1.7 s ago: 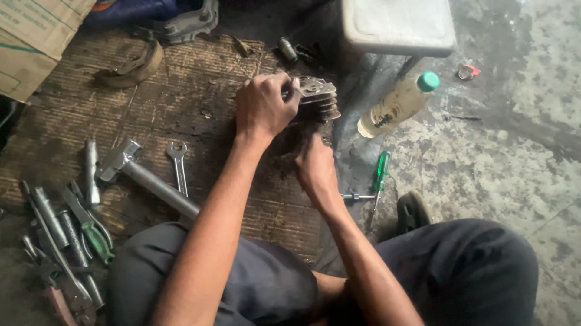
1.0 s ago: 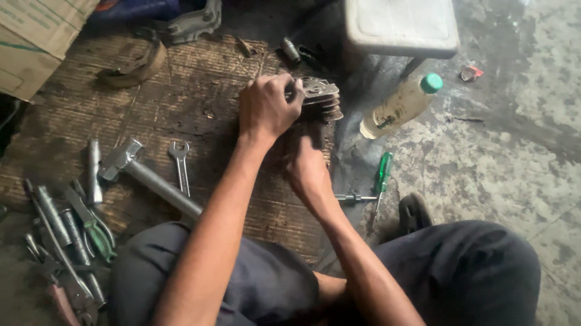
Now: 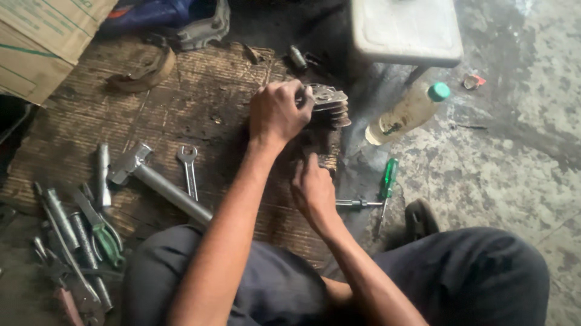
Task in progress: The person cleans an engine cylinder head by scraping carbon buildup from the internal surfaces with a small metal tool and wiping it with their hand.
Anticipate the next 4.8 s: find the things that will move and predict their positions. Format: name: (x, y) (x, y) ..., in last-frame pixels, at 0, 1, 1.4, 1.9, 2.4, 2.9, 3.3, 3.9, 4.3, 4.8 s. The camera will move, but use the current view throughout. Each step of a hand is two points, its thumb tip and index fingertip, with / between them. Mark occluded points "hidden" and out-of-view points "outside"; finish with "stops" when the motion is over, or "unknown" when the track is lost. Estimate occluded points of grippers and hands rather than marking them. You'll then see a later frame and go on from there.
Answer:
small flat metal scraper: hidden hidden hidden (303, 172) (306, 164) (306, 169) (303, 165) (301, 159) (303, 154) (289, 159)
right hand: (301, 165)/(307, 161) (311, 168)/(316, 166) (289, 173)/(307, 164) (298, 173)/(302, 160) (299, 159)/(305, 156) (298, 163)/(305, 162) (298, 159)/(306, 158) (298, 156)/(306, 158) (294, 148)/(301, 143) (280, 158)/(284, 150)

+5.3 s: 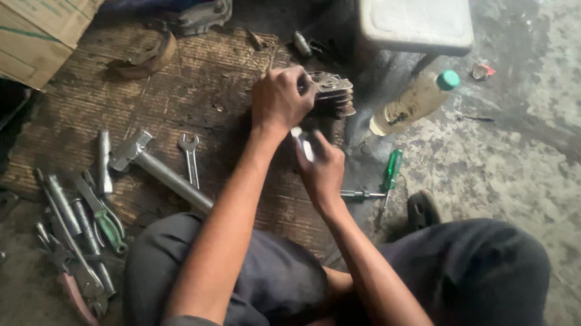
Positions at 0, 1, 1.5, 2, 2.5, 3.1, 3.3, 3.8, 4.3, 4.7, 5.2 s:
small flat metal scraper: (304, 146) (306, 146) (307, 148) (306, 148) (307, 149) (307, 158) (307, 143) (303, 149) (303, 141) (303, 153) (302, 143)
right hand: (296, 143)/(305, 140) (299, 142)/(307, 140) (299, 145)/(309, 146) (299, 143)/(309, 144) (299, 145)/(308, 145) (300, 153)/(307, 151) (299, 139)/(307, 139) (299, 145)/(309, 147) (298, 138)/(306, 137) (298, 146)/(307, 149) (302, 143)/(309, 143)

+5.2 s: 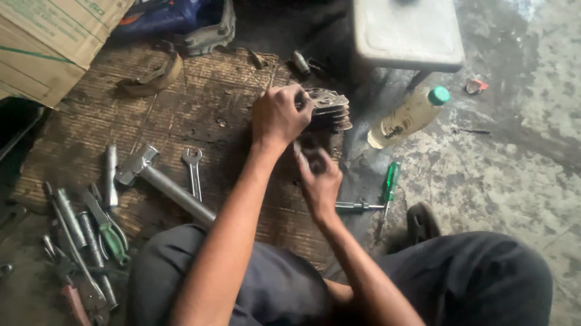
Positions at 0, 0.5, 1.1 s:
small flat metal scraper: (300, 156) (301, 156) (304, 168)

